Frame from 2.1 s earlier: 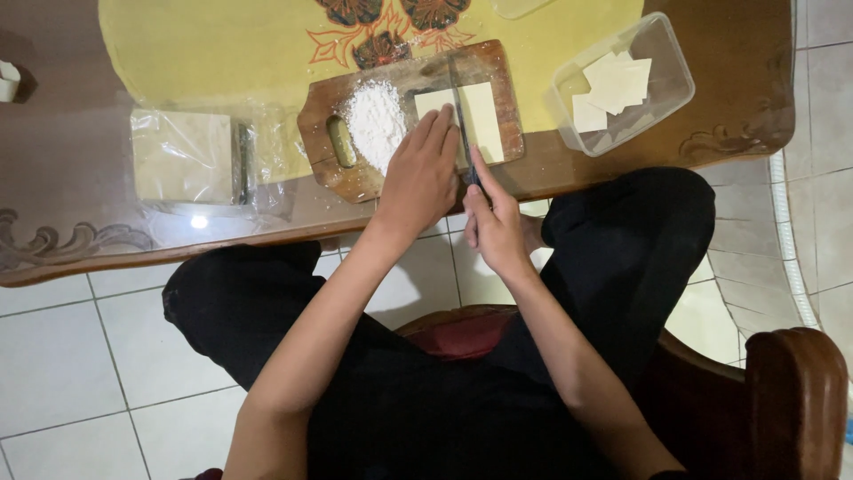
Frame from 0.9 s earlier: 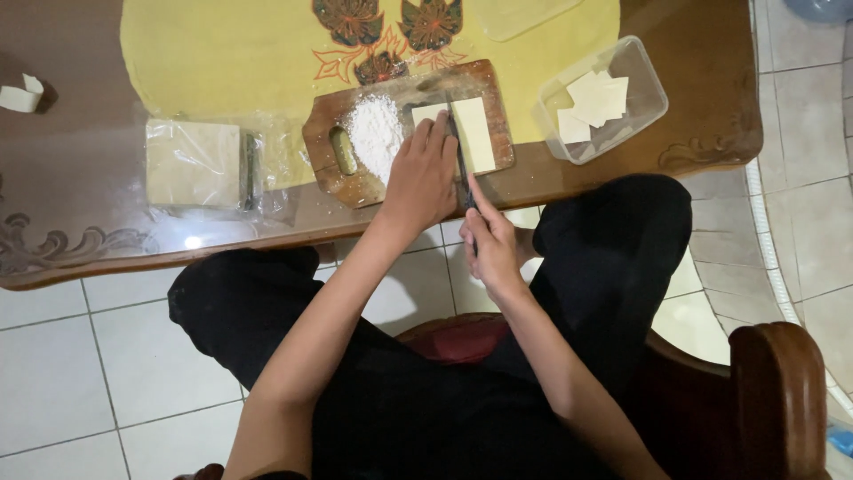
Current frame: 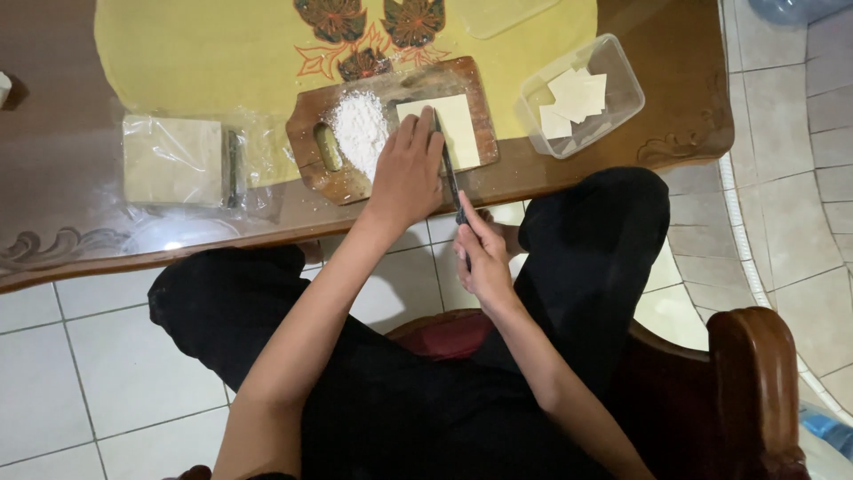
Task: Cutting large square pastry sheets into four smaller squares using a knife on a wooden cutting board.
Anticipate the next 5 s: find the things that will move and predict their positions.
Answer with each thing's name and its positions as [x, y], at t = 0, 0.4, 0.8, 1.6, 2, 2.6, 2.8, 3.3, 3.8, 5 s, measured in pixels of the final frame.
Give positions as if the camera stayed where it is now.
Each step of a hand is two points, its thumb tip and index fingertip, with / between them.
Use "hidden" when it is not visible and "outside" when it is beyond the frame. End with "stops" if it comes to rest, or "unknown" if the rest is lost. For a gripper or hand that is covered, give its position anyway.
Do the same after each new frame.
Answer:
black-handled kitchen knife: [449, 175] [451, 181] [452, 183] [453, 189] [456, 204] [500, 168] [494, 170] [482, 168] [483, 170] [499, 173]
pale pastry sheet: [440, 136] [440, 136] [440, 136] [440, 136] [440, 136] [440, 136] [440, 136] [440, 136] [440, 136] [454, 118]
left hand: [436, 177]/[435, 144] [433, 177]/[436, 143] [429, 176]/[436, 135] [429, 171]/[432, 133] [430, 172]/[431, 132] [428, 148]/[418, 103] [423, 145]/[415, 96] [423, 149]/[416, 97] [422, 146]/[402, 107] [440, 99]/[448, 62]
right hand: [465, 228]/[461, 192] [467, 234]/[462, 200] [469, 240]/[463, 204] [469, 248]/[466, 213] [470, 266]/[468, 231] [511, 209]/[507, 177] [506, 212]/[500, 179] [497, 215]/[489, 182] [496, 214]/[492, 180] [504, 211]/[505, 176]

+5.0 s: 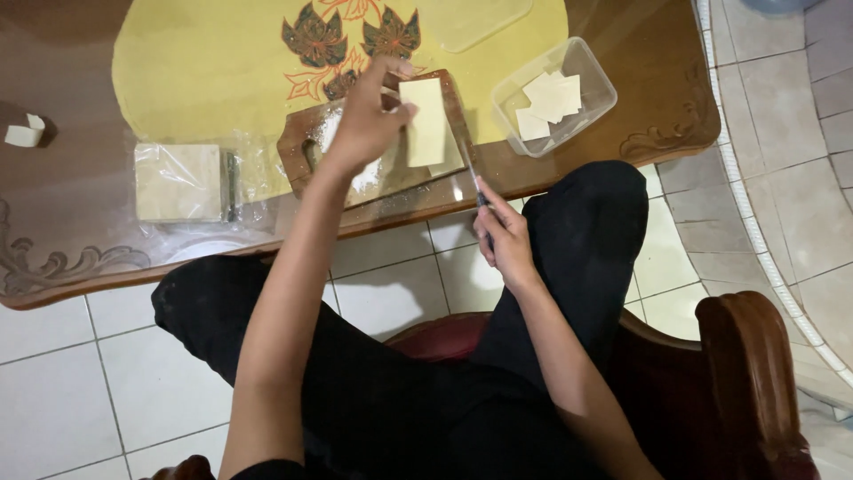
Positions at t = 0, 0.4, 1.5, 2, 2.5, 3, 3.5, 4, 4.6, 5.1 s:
black-handled kitchen knife: [473, 173] [487, 161] [478, 169] [479, 161] [479, 159] [469, 164] [469, 165] [464, 166] [464, 165] [447, 164]
pale pastry sheet: [424, 124] [442, 136] [440, 141] [438, 144] [429, 147] [432, 148] [431, 148] [430, 148] stops
left hand: [409, 108]/[413, 74] [422, 138]/[435, 94] [420, 143]/[428, 98] [408, 124]/[414, 119] [405, 163]/[404, 122] [417, 171]/[423, 130] [413, 172]/[422, 134] [407, 171]/[418, 137] [406, 176]/[417, 149] [413, 213]/[421, 164]
right hand: [480, 209]/[480, 176] [491, 204]/[495, 173] [482, 209]/[485, 178] [482, 207]/[486, 174] [487, 203]/[487, 175] [482, 208]/[477, 179] [481, 209]/[475, 179] [478, 212]/[472, 181] [478, 210]/[471, 181] [463, 213]/[459, 180]

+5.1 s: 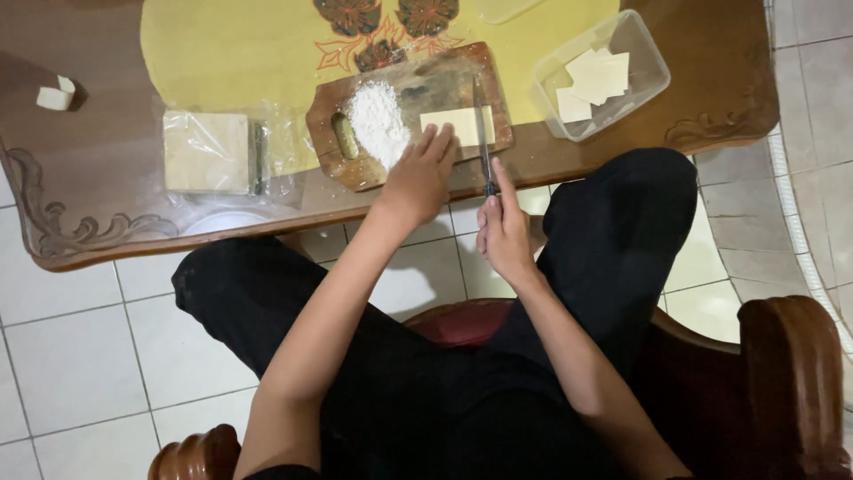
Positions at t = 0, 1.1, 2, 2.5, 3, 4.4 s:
black-handled kitchen knife: [482, 147] [460, 148] [461, 144] [461, 141] [460, 138] [460, 128]
left hand: [442, 196]/[453, 145] [428, 188]/[450, 150] [444, 165]/[453, 151] [443, 170]/[454, 148] [446, 165]/[453, 149] [451, 170]/[453, 148]
right hand: [496, 199]/[493, 163] [468, 208]/[463, 170] [472, 201]/[469, 170] [472, 199]/[466, 164] [473, 199]/[467, 164] [466, 182]/[470, 150]

